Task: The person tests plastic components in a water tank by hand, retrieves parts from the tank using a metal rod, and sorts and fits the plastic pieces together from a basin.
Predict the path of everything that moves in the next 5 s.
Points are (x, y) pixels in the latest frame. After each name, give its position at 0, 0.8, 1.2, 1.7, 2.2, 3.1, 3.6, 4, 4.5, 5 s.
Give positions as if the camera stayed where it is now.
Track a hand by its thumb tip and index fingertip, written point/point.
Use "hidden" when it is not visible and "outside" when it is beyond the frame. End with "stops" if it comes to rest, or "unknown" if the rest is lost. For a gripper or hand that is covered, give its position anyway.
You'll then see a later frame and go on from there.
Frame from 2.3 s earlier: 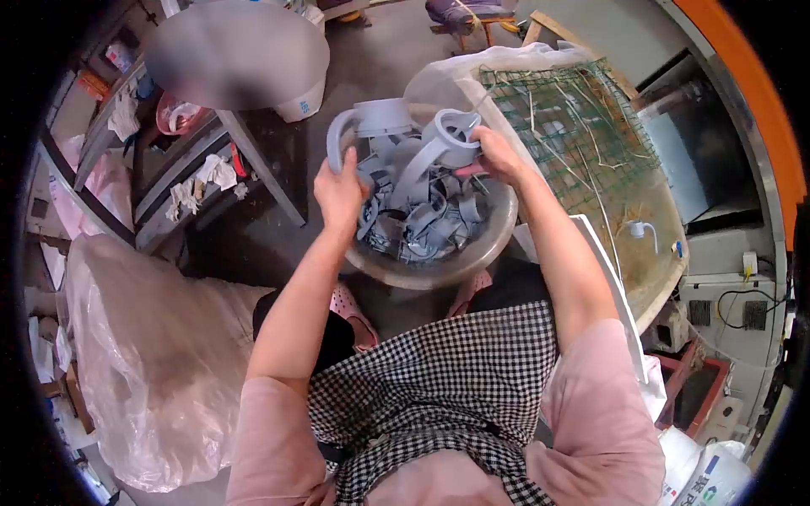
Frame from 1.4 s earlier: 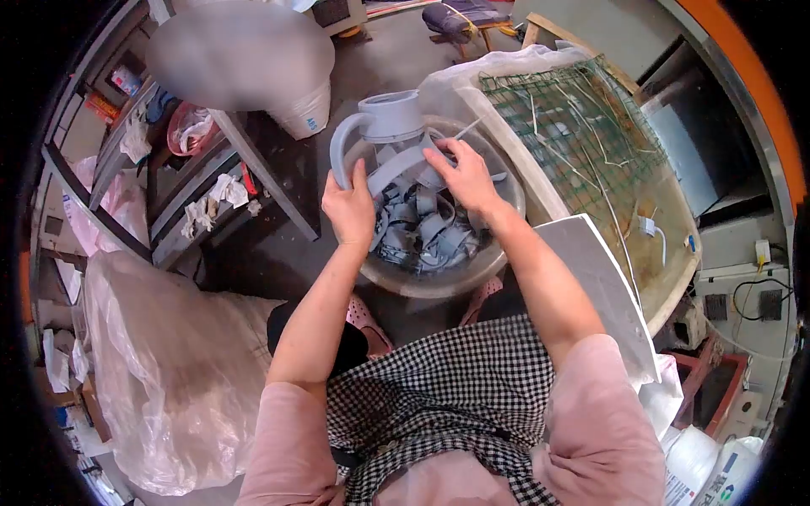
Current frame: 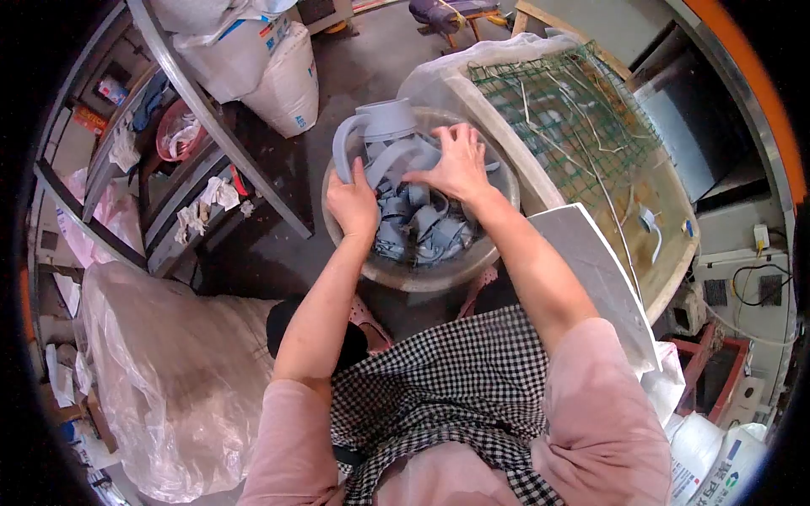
grey plastic collar with handle: (375, 124) (356, 134) (335, 123) (101, 303) hidden hidden hidden hidden hidden hidden
grey plastic collar with handle: (419, 154) (428, 171) (423, 168) (168, 302) hidden hidden hidden hidden hidden hidden
large clear plastic bag: (175, 379) (175, 379) (175, 379) (175, 379) (186, 391) (197, 371) (202, 367) (178, 373) stops
grey plastic collar with handle: hidden hidden hidden hidden hidden hidden hidden (367, 184) (374, 141) (415, 154)
left hand: (359, 160)/(354, 172) (339, 148)/(357, 171) (383, 172)/(366, 177) (144, 335)/(141, 327) (211, 434)/(191, 439) (111, 292)/(116, 291) (125, 305)/(117, 308) (235, 263)/(228, 247) (377, 190)/(370, 183) (371, 179)/(367, 180)
right hand: (412, 183)/(440, 130) (433, 174)/(434, 149) (429, 174)/(427, 147) (177, 300)/(122, 252) (233, 391)/(206, 357) (278, 383)/(256, 379) (209, 293)/(212, 287) (359, 200)/(359, 179) (394, 136)/(384, 118) (454, 112)/(436, 102)

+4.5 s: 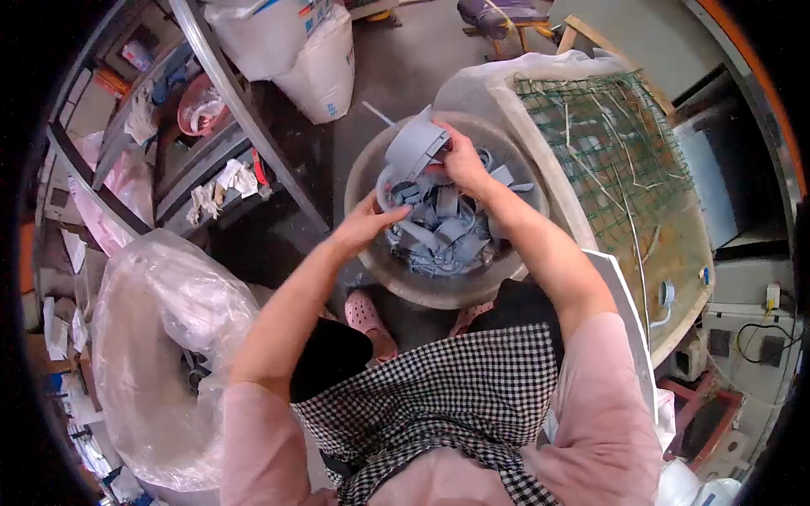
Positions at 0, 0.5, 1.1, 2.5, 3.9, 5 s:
grey plastic collar with handle: (411, 149) (457, 176) (465, 198) hidden hidden hidden
left hand: (408, 206)/(400, 193) (405, 195)/(400, 195) (433, 205)/(421, 214) unknown
right hand: (432, 146)/(424, 125) (508, 138)/(488, 123) (477, 184)/(483, 174) unknown

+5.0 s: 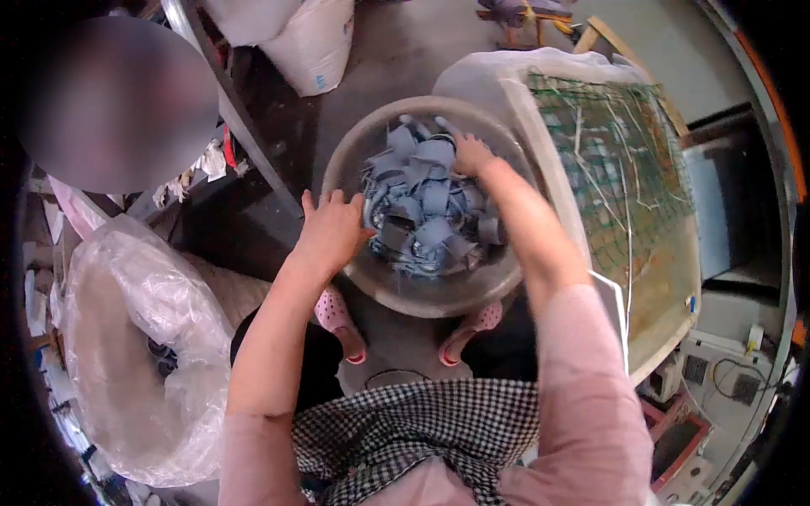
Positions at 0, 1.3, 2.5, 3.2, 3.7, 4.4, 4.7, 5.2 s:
grey plastic collar with handle: (439, 152) (448, 186) (443, 191) (391, 126) (395, 167) (434, 171) stops
grey plastic collar with handle: hidden hidden hidden (437, 198) (476, 171) (478, 227) (475, 220) (480, 213)
left hand: (366, 229)/(356, 199) (396, 201)/(392, 184) (386, 186)/(378, 186) (361, 152)/(356, 178) (413, 210)/(414, 194) (427, 237)/(409, 238) (428, 233)/(409, 234) (435, 231)/(424, 227)
right hand: (455, 174)/(456, 144) (463, 184)/(478, 163) (516, 161)/(511, 150) (436, 232)/(429, 212) (504, 175)/(484, 170) (496, 230)/(475, 190) (480, 208)/(470, 182) (501, 213)/(491, 169)

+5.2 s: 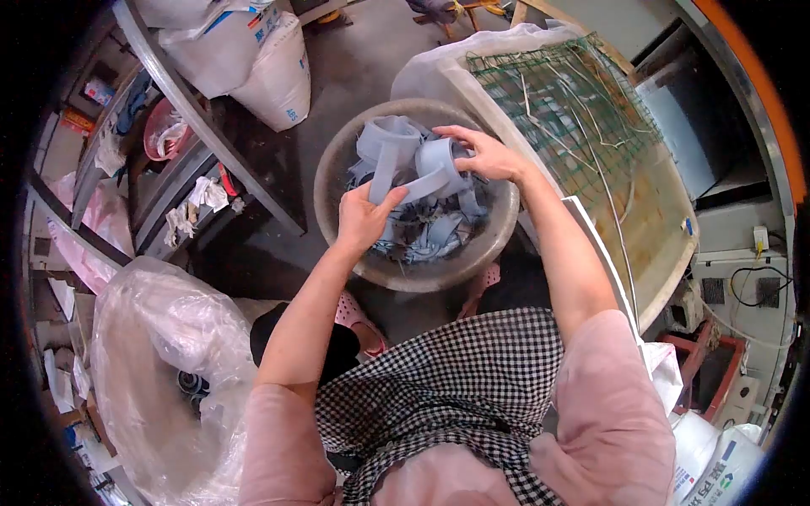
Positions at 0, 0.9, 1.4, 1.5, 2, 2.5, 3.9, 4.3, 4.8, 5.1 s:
grey plastic collar with handle: (387, 145) (373, 158) (373, 154) (380, 150) (259, 273) (175, 475) hidden hidden hidden hidden
grey plastic collar with handle: (437, 170) (438, 145) (441, 140) (446, 135) (413, 169) (177, 307) hidden hidden hidden hidden
white foam board: (595, 250) (590, 266) (604, 256) (603, 262) (613, 252) stops
grey plastic collar with handle: hidden hidden hidden hidden hidden hidden hidden (389, 209) (401, 191) (411, 182)
left hand: (403, 190)/(396, 193) (392, 171)/(402, 178) (383, 167)/(408, 168) (411, 182)/(417, 172) (236, 324)/(292, 262) (228, 498)/(245, 497) (227, 375)/(219, 386) (321, 192)/(313, 192) (353, 221)/(333, 179) (361, 191)/(352, 188)
right hand: (454, 165)/(437, 135) (626, 275)/(633, 242) (632, 222)/(650, 187) (602, 207)/(623, 168) (437, 181)/(452, 133) (179, 332)/(183, 284) (404, 166)/(413, 159) (390, 243)/(388, 218) (425, 172)/(406, 166) (440, 167)/(415, 157)

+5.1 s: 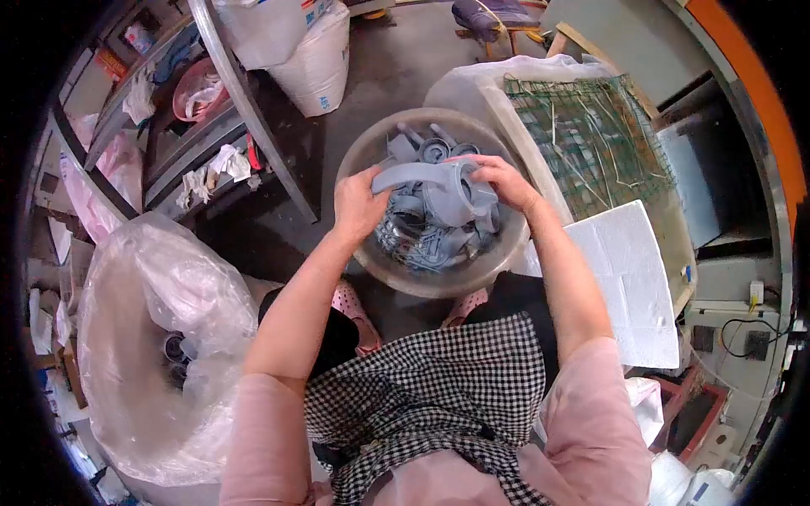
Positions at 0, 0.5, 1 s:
left hand: (396, 187)/(388, 183) (398, 171)/(378, 187) (387, 173)/(373, 184)
right hand: (475, 178)/(452, 164) (476, 179)/(460, 146) (462, 163)/(456, 147)

